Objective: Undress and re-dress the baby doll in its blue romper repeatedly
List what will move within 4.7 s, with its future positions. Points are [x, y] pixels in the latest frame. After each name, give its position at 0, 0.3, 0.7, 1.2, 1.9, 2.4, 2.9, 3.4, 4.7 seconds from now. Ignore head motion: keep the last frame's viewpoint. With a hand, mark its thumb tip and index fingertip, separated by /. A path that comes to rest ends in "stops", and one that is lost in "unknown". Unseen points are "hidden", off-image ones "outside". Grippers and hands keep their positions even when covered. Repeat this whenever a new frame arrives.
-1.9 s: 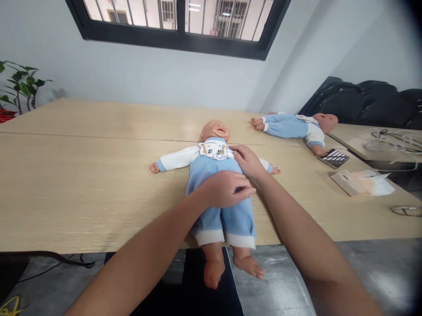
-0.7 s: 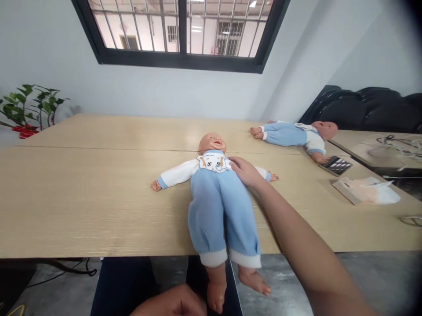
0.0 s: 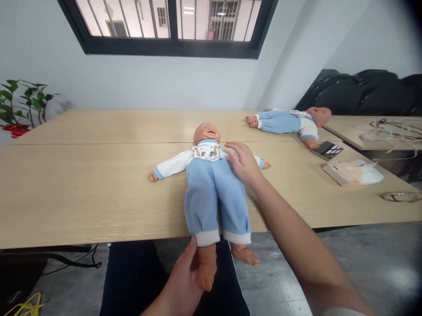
left hand: [200, 233]/[221, 244] [192, 239]/[208, 252] [204, 246]/[220, 255] [205, 260]/[219, 259] [226, 242]/[242, 261] outside [174, 174]/[168, 165] [164, 171]/[155, 158] [188, 159]/[190, 152]
right hand: [231, 152]/[223, 146] [215, 309]/[208, 306] [207, 280]/[200, 264] [197, 292]/[191, 283] [258, 282]/[263, 258] [249, 284]/[253, 262] [241, 264]/[237, 256] [257, 259]/[249, 247] [237, 161]/[231, 151]

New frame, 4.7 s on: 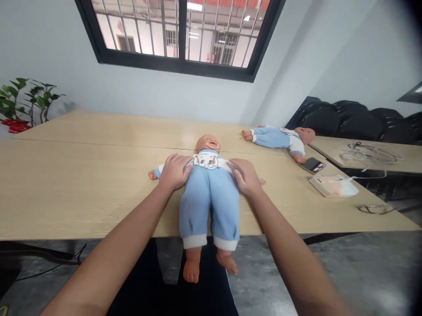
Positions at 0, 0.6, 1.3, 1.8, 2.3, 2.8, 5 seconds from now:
left hand: [191, 164]/[193, 158] [197, 158]/[199, 153] [205, 169]/[207, 156] [195, 169]/[195, 167] [191, 162]/[190, 165] [186, 175]/[183, 176] [113, 176]/[132, 178]
right hand: [235, 168]/[230, 160] [224, 162]/[219, 161] [219, 165]/[215, 156] [223, 168]/[226, 173] [228, 162]/[231, 171] [230, 173]/[230, 175] unknown

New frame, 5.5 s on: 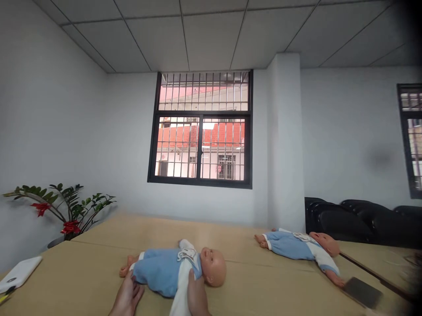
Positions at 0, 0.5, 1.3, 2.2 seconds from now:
baby doll in blue romper: [171, 270] [157, 261] [136, 242] [125, 231]
left hand: [133, 266]/[138, 263] [190, 263]/[181, 252] [160, 244]/[154, 235] [136, 235]/[138, 230]
right hand: [191, 266]/[191, 271] [176, 272]/[177, 263] [219, 266]/[217, 272] [218, 267]/[215, 274]

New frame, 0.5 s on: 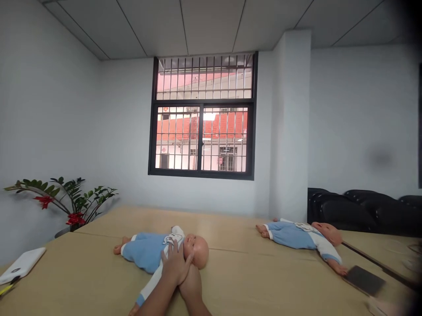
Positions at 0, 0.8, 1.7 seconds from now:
baby doll in blue romper: [158, 251] [138, 233] [127, 222]
left hand: [192, 253]/[182, 242] [162, 235]/[156, 226] [139, 226]/[141, 221]
right hand: [178, 262]/[179, 253] [221, 256]/[218, 261] [220, 257]/[217, 263]

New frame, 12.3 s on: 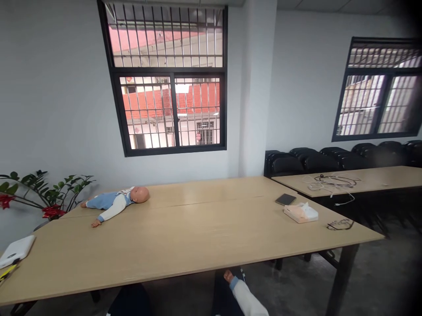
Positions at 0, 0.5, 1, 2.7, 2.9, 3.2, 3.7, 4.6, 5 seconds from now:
baby doll with white underclothes: hidden hidden [253, 304] [192, 211] stops
blue romper with elephant bib: hidden hidden outside outside outside outside outside [197, 183] [198, 230]

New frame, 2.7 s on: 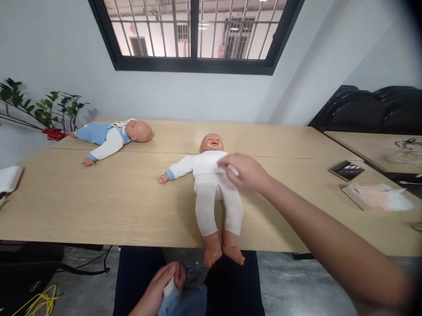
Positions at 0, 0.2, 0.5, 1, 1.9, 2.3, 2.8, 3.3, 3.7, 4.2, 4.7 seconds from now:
blue romper with elephant bib: [181, 298] [178, 309] outside outside [278, 161] [225, 220] [219, 211] [222, 208] [222, 206] [222, 209] [225, 203]
right hand: [224, 170]/[218, 166] outside unknown

